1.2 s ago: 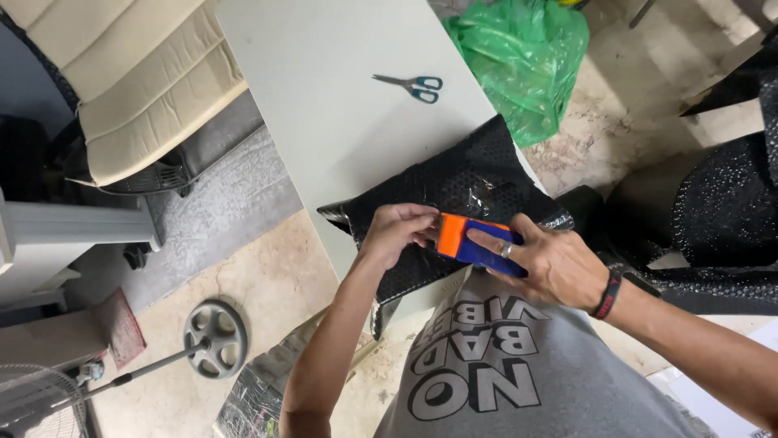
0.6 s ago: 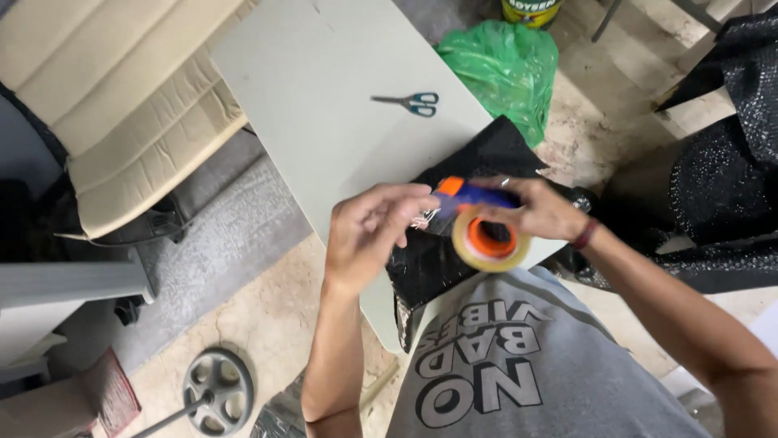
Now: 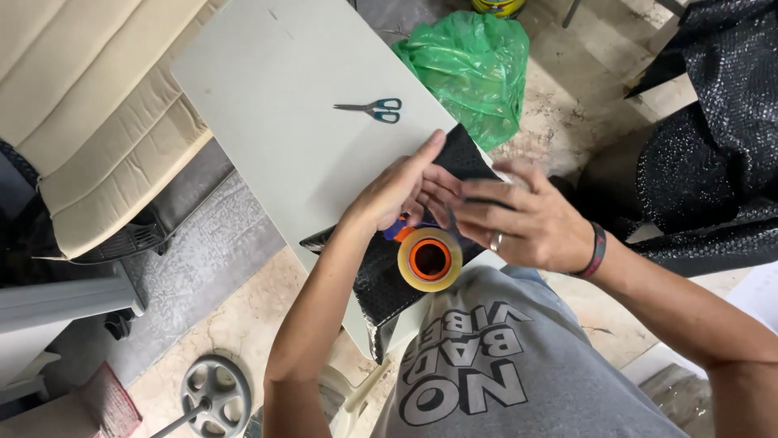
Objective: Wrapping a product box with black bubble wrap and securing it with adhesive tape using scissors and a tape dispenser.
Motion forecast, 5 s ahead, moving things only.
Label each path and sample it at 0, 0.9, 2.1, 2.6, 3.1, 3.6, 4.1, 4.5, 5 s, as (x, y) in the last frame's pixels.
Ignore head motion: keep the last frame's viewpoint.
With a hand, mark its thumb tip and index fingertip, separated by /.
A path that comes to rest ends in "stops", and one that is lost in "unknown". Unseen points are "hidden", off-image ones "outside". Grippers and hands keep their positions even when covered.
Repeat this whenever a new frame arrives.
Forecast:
black bubble-wrapped box: (413, 243) (427, 232) (432, 227) (432, 232) (424, 246) (426, 246) (409, 249) (376, 247) (409, 249)
blue and orange tape dispenser: (423, 251) (423, 251) (423, 251) (423, 251) (423, 251) (423, 251) (423, 251) (424, 250) (403, 216)
left hand: (438, 133)/(471, 177) (454, 205)/(459, 208) (468, 212)/(460, 217) (454, 197)/(467, 193) (452, 203)/(454, 215) (453, 199)/(456, 205) (456, 173)/(473, 170) (287, 214)/(276, 198) (372, 269)/(380, 258)
right hand: (468, 232)/(468, 236) (534, 164)/(515, 187) (510, 164)/(483, 193) (498, 173)/(466, 201) (478, 197)/(479, 197) (462, 212)/(459, 215) (449, 208)/(451, 219) (422, 246)/(432, 205) (402, 217)/(414, 194)

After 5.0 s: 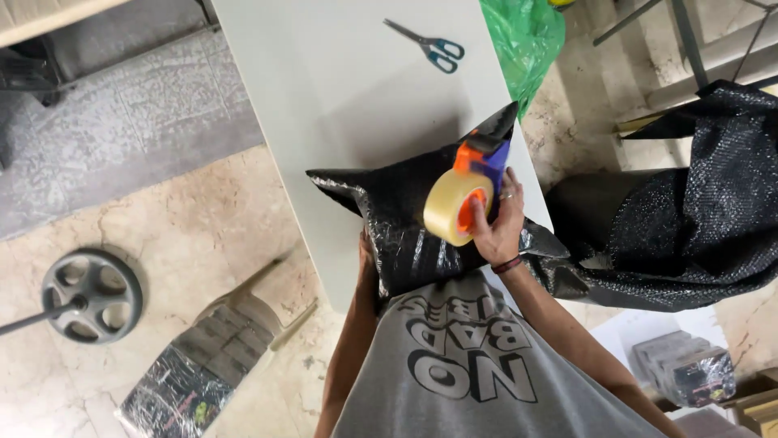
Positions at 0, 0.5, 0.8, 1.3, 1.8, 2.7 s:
black bubble-wrapped box: (419, 217) (465, 208) (475, 189) (422, 231) (421, 232) (423, 259)
blue and orange tape dispenser: (468, 192) (561, 138) (572, 122) (483, 173) (499, 151) (478, 200)
left hand: (373, 224)/(381, 214) (368, 209)/(387, 205) (384, 196)/(398, 192) (337, 224)/(351, 218) (367, 299)/(346, 255) (431, 311)/(446, 292)
right hand: (476, 196)/(495, 174) (558, 166)/(554, 155) (567, 136)/(562, 129) (497, 144)/(493, 148) (495, 164)/(497, 171) (507, 330)/(456, 295)

